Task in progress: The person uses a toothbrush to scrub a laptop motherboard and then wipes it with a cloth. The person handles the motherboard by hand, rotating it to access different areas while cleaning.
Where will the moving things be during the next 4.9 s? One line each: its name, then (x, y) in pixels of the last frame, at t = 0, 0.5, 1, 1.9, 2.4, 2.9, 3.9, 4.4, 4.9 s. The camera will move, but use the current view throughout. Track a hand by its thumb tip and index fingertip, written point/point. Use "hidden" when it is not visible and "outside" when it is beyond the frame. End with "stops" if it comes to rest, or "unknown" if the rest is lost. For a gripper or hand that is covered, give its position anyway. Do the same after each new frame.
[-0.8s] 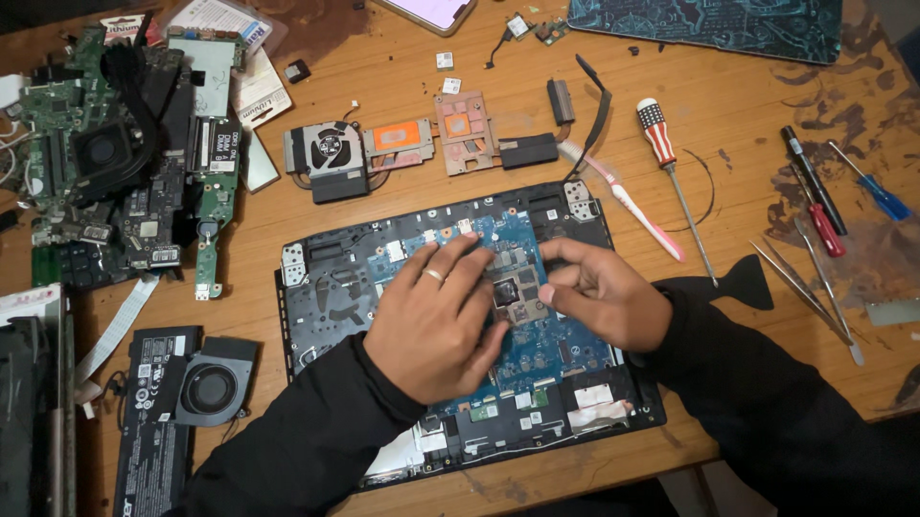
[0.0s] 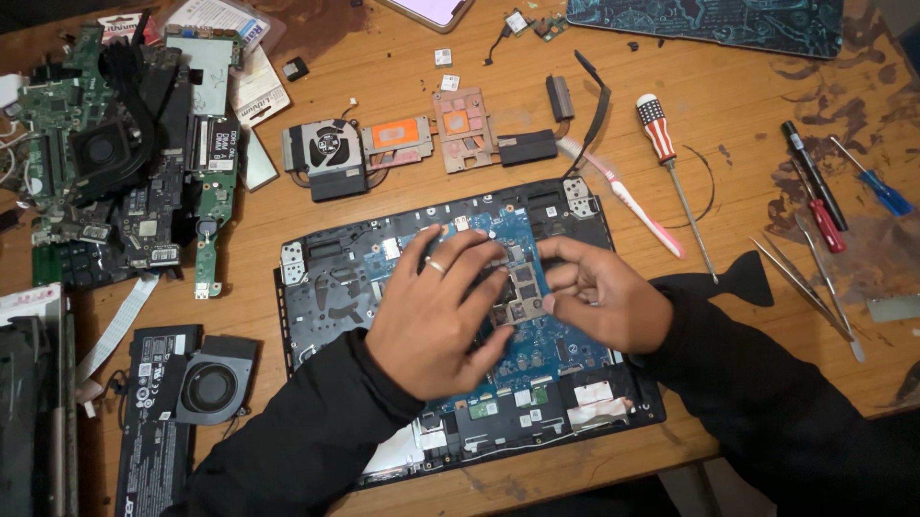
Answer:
right hand: (545, 303)/(520, 267) (547, 305)/(520, 265) (547, 300)/(521, 265) (547, 305)/(526, 254) (547, 310)/(528, 252) (545, 305)/(527, 254) (545, 311)/(527, 250) (543, 315)/(520, 247) (544, 315)/(516, 248)

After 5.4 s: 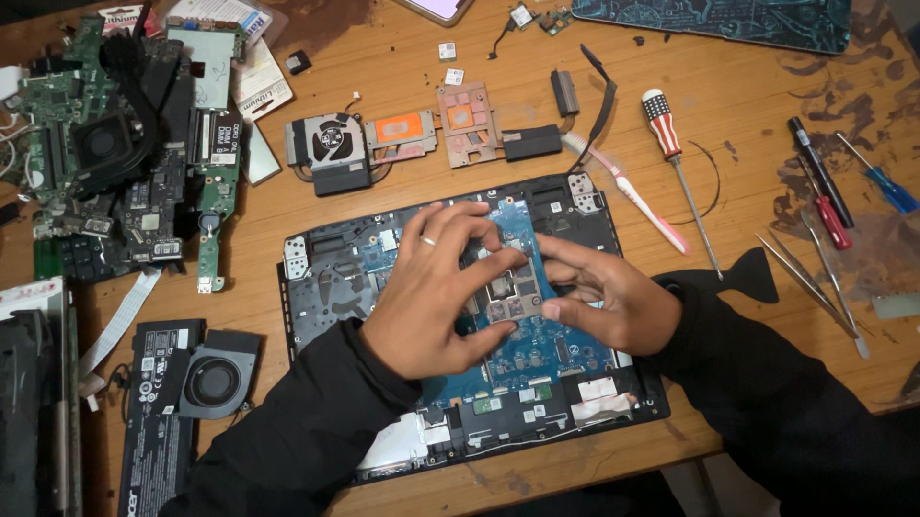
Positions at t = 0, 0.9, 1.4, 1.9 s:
right hand: (545, 312)/(519, 239) (548, 298)/(516, 234) stops

